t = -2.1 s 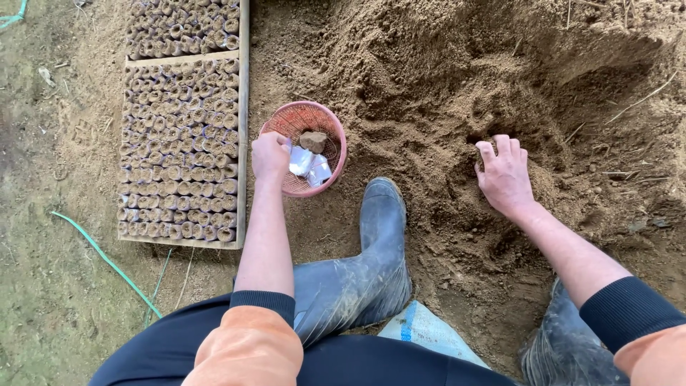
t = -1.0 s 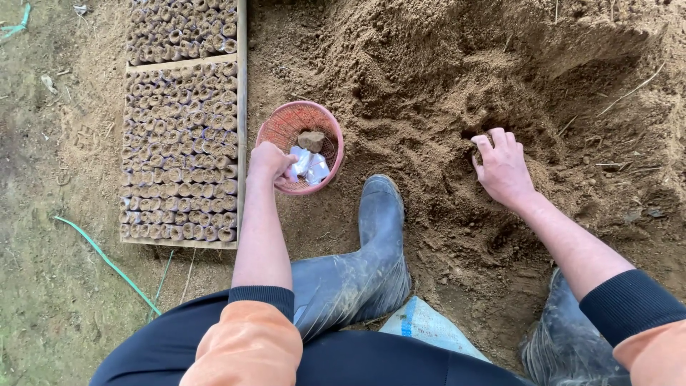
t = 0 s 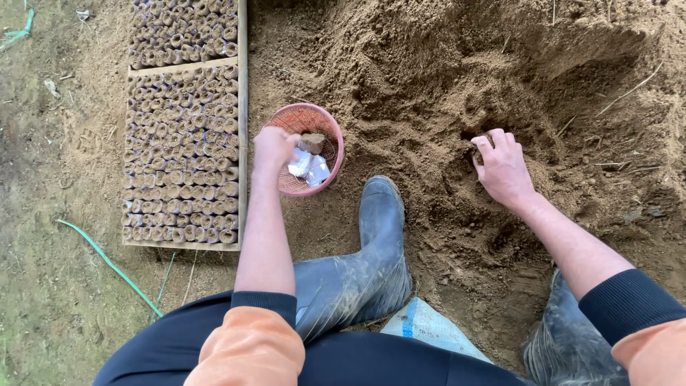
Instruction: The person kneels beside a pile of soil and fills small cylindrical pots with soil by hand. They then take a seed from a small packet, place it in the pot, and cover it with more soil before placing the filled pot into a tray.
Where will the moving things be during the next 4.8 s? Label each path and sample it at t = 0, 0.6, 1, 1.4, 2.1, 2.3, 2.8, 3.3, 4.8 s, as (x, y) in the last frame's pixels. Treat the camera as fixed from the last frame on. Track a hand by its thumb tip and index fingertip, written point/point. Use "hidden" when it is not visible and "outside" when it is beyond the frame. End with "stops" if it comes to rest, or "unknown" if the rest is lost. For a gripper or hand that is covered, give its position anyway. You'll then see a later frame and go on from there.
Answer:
small clear plastic seedling bag: hidden (455, 118) (491, 124) (509, 120) (512, 128) (508, 151) (505, 141) (496, 124) (506, 122)
left hand: (304, 141)/(301, 152) (445, 79)/(464, 103) (472, 98)/(506, 111) (486, 103)/(505, 90) (499, 92)/(505, 93) (528, 127)/(524, 125) (515, 143)/(505, 124) (498, 120)/(491, 104) (470, 91)/(481, 99)
right hand: (476, 156)/(476, 143) (519, 145)/(512, 126) (506, 145)/(502, 148) (507, 139)/(507, 135) (538, 125)/(534, 133) (531, 139)/(526, 151) (533, 132)/(523, 141) (503, 132)/(502, 135) (520, 117)/(516, 128)

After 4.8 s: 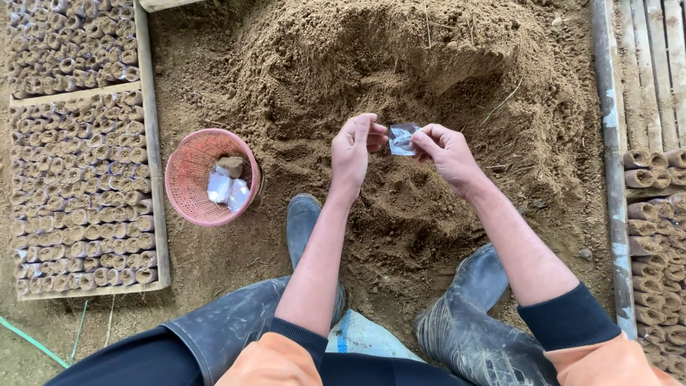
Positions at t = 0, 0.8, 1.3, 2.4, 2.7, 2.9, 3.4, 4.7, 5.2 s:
small clear plastic seedling bag: (403, 139) (393, 142) (397, 140) (349, 57) (369, 64) hidden hidden hidden hidden
left hand: (365, 114)/(378, 119) (383, 117)/(383, 118) (398, 135)/(389, 118) (342, 31)/(300, 13) (359, 46)/(364, 28) (362, 98)/(365, 65) (364, 183)/(365, 184) (389, 183)/(394, 179) (383, 188)/(385, 183)
right hand: (415, 134)/(413, 143) (403, 140)/(404, 145) (394, 145)/(400, 134) (361, 196)/(390, 145) (404, 177)/(394, 146) (417, 164)/(400, 150) (437, 133)/(432, 141) (414, 178)/(382, 154) (399, 189)/(393, 151)

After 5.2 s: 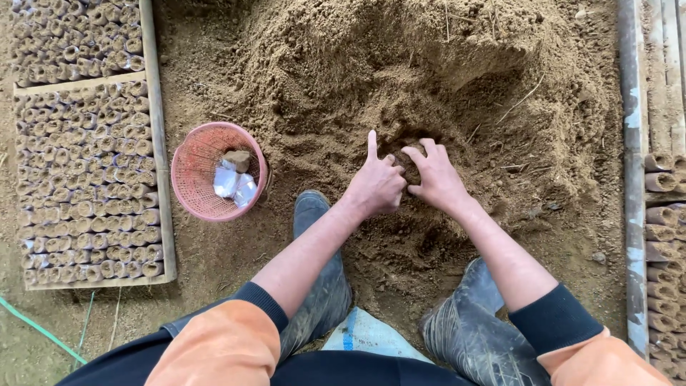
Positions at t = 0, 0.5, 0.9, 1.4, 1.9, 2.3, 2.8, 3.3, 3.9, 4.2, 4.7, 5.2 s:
left hand: (394, 188)/(396, 182) (408, 186)/(411, 183) (406, 186)/(410, 184) (401, 190)/(405, 190) (408, 186)/(406, 187) (395, 177)/(385, 189) (386, 188)/(389, 190) (395, 187)/(397, 181) (388, 186)/(388, 185) (390, 186)/(391, 184) (393, 186)/(390, 186) (397, 188)/(396, 185)
right hand: (411, 189)/(406, 149) (421, 179)/(410, 139) (427, 187)/(403, 147) (425, 191)/(421, 163) (427, 192)/(405, 150) (424, 199)/(423, 139) (416, 186)/(407, 161) (426, 197)/(394, 154) (420, 186)/(406, 163) (408, 186)/(398, 147) (422, 179)/(406, 138) (419, 192)/(412, 165)

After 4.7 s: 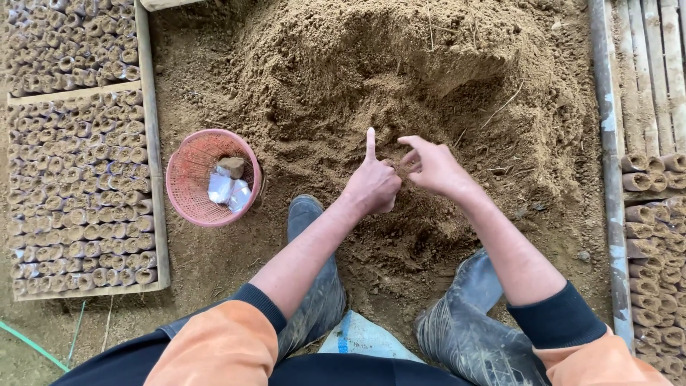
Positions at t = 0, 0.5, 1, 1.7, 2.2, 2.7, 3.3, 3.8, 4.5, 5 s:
small clear plastic seedling bag: hidden hidden hidden hidden (396, 207) (397, 207) (399, 207) (397, 189) (395, 164) (404, 149)
left hand: (385, 188)/(382, 188) (388, 190)/(387, 188) (390, 189)/(385, 193) (393, 191)/(393, 187) (393, 193)/(390, 192) (392, 194)/(391, 188) (392, 193)/(388, 192) (396, 196)/(393, 189) (385, 143)/(392, 149) (387, 130)/(406, 138)
right hand: (412, 181)/(396, 141) (409, 194)/(403, 168) (409, 188)/(392, 145) (405, 191)/(395, 149) (418, 186)/(405, 144) (407, 192)/(401, 161) (417, 192)/(409, 147) (405, 191)/(389, 165) (408, 175)/(398, 147) (413, 156)/(412, 126)

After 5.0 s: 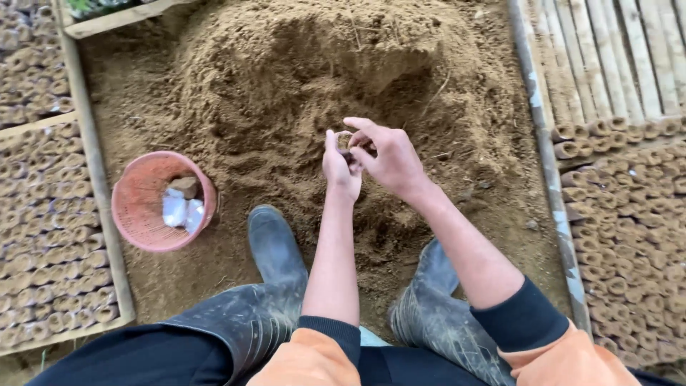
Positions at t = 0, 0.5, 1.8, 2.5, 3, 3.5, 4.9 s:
small clear plastic seedling bag: (346, 147) (336, 155) (333, 165) (343, 157) (342, 156) (318, 157) (321, 159)
left hand: (331, 130)/(351, 136) (326, 134)/(344, 140) (326, 153)/(337, 155) (338, 145)/(354, 146) (339, 143)/(350, 147) (310, 145)/(323, 149) (316, 147)/(328, 150)
right hand: (352, 153)/(345, 124) (349, 149)/(328, 147) (370, 125)/(365, 117) (373, 158)/(341, 146) (346, 167)/(348, 162) (374, 135)/(383, 142) (394, 148)/(412, 171)

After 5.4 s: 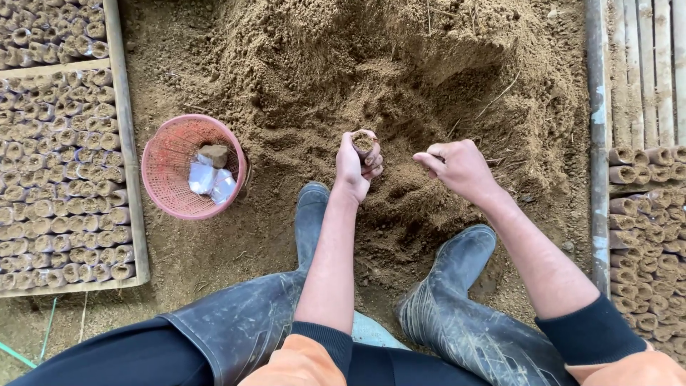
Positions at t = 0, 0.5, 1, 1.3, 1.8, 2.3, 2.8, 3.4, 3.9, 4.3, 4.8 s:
small clear plastic seedling bag: (363, 146) (359, 145) (365, 148) (377, 150) (380, 152) (381, 155) (382, 153) (379, 156) (376, 151) (354, 146) (358, 147)
left hand: (358, 133)/(373, 138) (353, 132)/(367, 138) (360, 137)/(371, 141) (372, 141)/(381, 145) (375, 135)/(383, 144) (372, 135)/(387, 141) (384, 136)/(385, 154) (383, 136)/(385, 149) (370, 134)/(384, 138) (351, 125)/(364, 133) (354, 132)/(364, 139)
right hand: (420, 155)/(426, 172) (409, 157)/(412, 164) (414, 153)/(407, 147) (410, 134)/(399, 123) (416, 152)/(375, 132) (407, 156)/(369, 149) (392, 162)/(381, 154) (412, 153)/(376, 142) (415, 160)/(366, 142) (394, 176)/(383, 155) (430, 141)/(419, 133)

